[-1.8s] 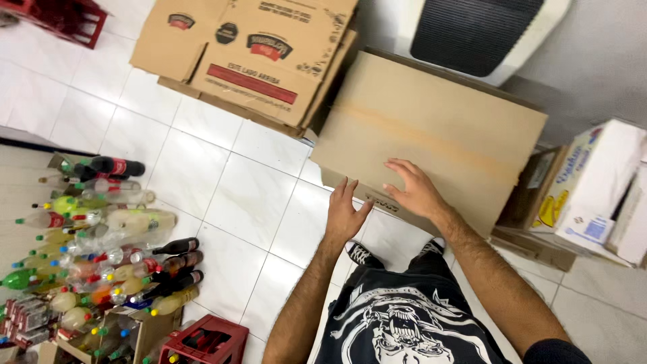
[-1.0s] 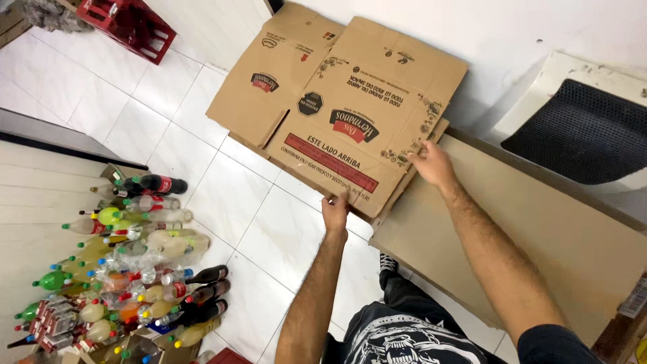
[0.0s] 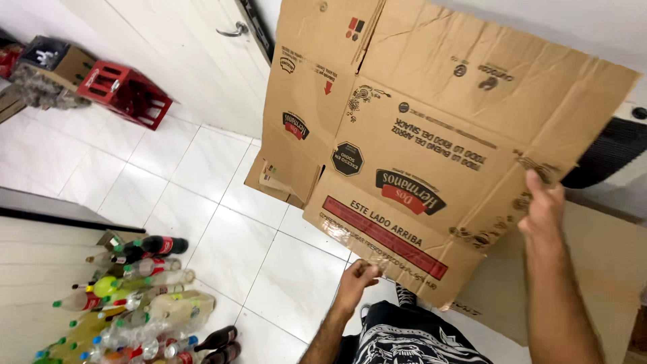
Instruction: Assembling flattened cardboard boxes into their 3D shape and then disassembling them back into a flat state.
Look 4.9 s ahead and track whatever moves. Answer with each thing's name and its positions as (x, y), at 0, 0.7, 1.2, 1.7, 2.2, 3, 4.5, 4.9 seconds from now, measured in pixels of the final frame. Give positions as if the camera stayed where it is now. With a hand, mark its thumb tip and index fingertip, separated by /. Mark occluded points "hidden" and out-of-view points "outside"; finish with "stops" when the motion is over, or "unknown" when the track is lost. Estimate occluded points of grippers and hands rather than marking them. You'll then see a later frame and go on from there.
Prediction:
brown Dos Hermanos cardboard box: (414, 142) (632, 345) outside outside outside outside outside outside
left hand: (376, 267)/(376, 266) (440, 197)/(440, 162) (576, 295)/(519, 270) (535, 257)/(510, 270) (532, 183)/(530, 202) (572, 152)/(573, 123) outside outside

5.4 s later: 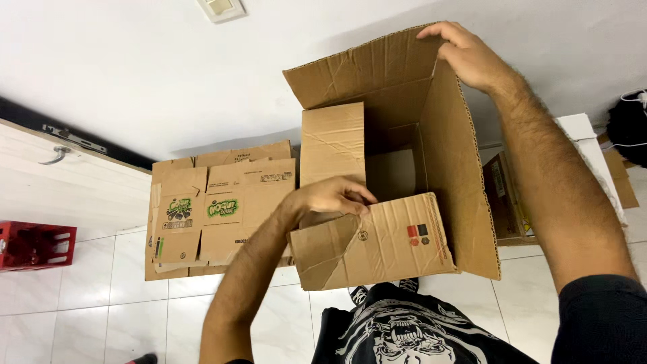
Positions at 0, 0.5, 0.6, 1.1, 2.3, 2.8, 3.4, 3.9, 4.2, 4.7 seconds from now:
brown Dos Hermanos cardboard box: (389, 167) (383, 160) (379, 159) (379, 163) (378, 192) (392, 176) (407, 181) (413, 198) (404, 205) (396, 202)
left hand: (365, 214)/(376, 207) (390, 198)/(382, 195) (387, 191)/(377, 189) (379, 191)/(346, 208) (376, 295)/(390, 279) (359, 267)/(379, 248) (415, 196)/(372, 161) (403, 175)/(384, 149) (386, 167)/(374, 149) (343, 172)/(342, 172)
right hand: (446, 54)/(419, 39) (421, 42)/(410, 33) (407, 48)/(410, 39) (389, 81)/(408, 60) (403, 83)/(411, 66) (423, 86)/(434, 71) (425, 103)/(458, 84) (440, 122)/(446, 111) (437, 125)/(430, 120) (437, 147)/(427, 149)

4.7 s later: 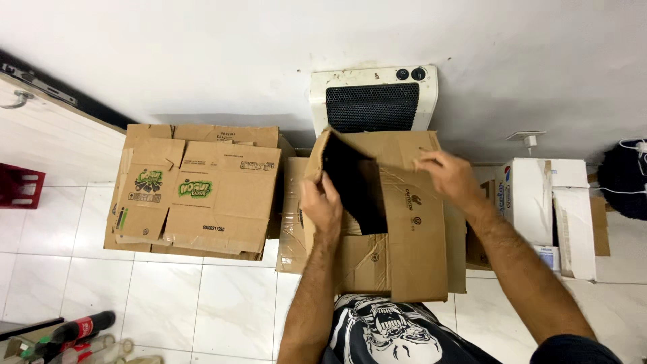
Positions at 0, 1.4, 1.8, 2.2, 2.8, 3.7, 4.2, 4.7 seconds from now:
brown Dos Hermanos cardboard box: (374, 214) (419, 181) (384, 192) (369, 205) (397, 207) (396, 194) (392, 188) (381, 189)
left hand: (326, 174)/(324, 173) (331, 286)/(323, 251) (317, 241)/(319, 221) (295, 221)/(296, 203) (337, 240)/(306, 183) (340, 254)/(335, 209) (357, 287)/(365, 263) (381, 204)/(355, 167)
right hand: (427, 165)/(417, 164) (560, 273)/(533, 259) (480, 223)/(461, 197) (455, 215)/(459, 190) (434, 183)/(447, 191) (433, 121)/(429, 88) (430, 117)/(435, 83) (422, 110)/(438, 77)

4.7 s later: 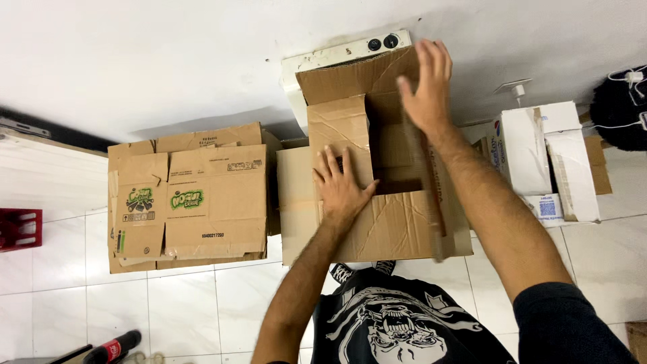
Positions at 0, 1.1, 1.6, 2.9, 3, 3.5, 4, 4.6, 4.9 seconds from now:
brown Dos Hermanos cardboard box: (376, 167) (361, 179) (360, 180) (356, 186) (356, 185) (446, 162) outside outside outside
left hand: (379, 182)/(346, 149) (303, 169)/(300, 158) (295, 166)/(291, 158) (310, 250)/(310, 239) (307, 258)/(315, 246) (347, 271)/(350, 242) (608, 337)/(585, 297) outside outside
right hand: (404, 79)/(415, 40) (396, 130)/(398, 132) (396, 145)/(398, 143) (412, 259)/(420, 234) (427, 274)/(427, 240) outside/(622, 302) outside outside outside

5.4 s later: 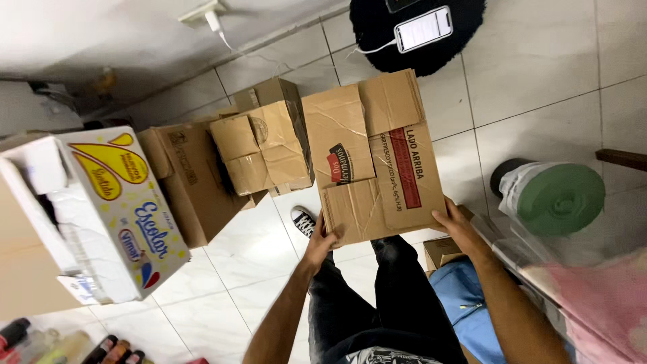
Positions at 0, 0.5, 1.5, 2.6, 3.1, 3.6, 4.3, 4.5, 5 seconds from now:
brown Dos Hermanos cardboard box: (374, 160) (363, 139) (361, 134) (361, 134) hidden hidden hidden hidden hidden
left hand: (345, 232)/(324, 208) (344, 202)/(323, 183) (346, 185)/(343, 173) outside outside outside outside outside outside
right hand: (432, 209)/(437, 191) (410, 178)/(416, 162) (353, 189)/(347, 168) outside outside outside outside outside (16, 247)/(19, 253)

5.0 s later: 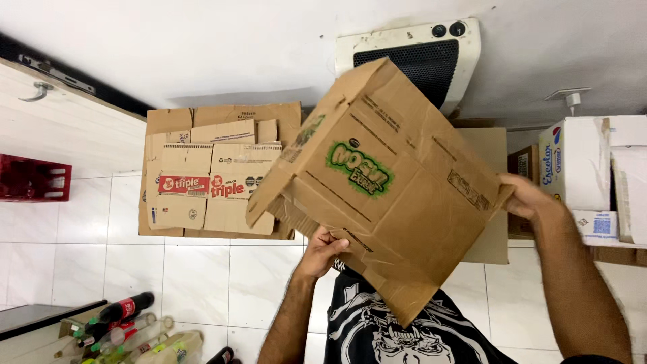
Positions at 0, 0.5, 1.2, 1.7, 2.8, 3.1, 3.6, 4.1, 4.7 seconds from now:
brown Mogul cardboard box with green logo: (384, 182) (398, 179) (408, 191) (413, 186) (400, 191) (397, 193) (395, 191) (397, 194) (408, 180)
left hand: (345, 243)/(343, 232) (362, 251)/(366, 245) (328, 199)/(311, 161) (356, 224)/(334, 171) (372, 182)/(329, 153) (349, 172)/(332, 159) (318, 164)/(310, 156) (355, 190)/(321, 165) (313, 200)/(318, 186)
right hand: (488, 180)/(483, 185) (519, 191)/(502, 165) (495, 188)/(473, 172) (472, 158)/(461, 134) (440, 156)/(482, 142) (455, 168)/(458, 170) (458, 178)/(459, 179) (457, 189)/(480, 165) (513, 197)/(499, 176)

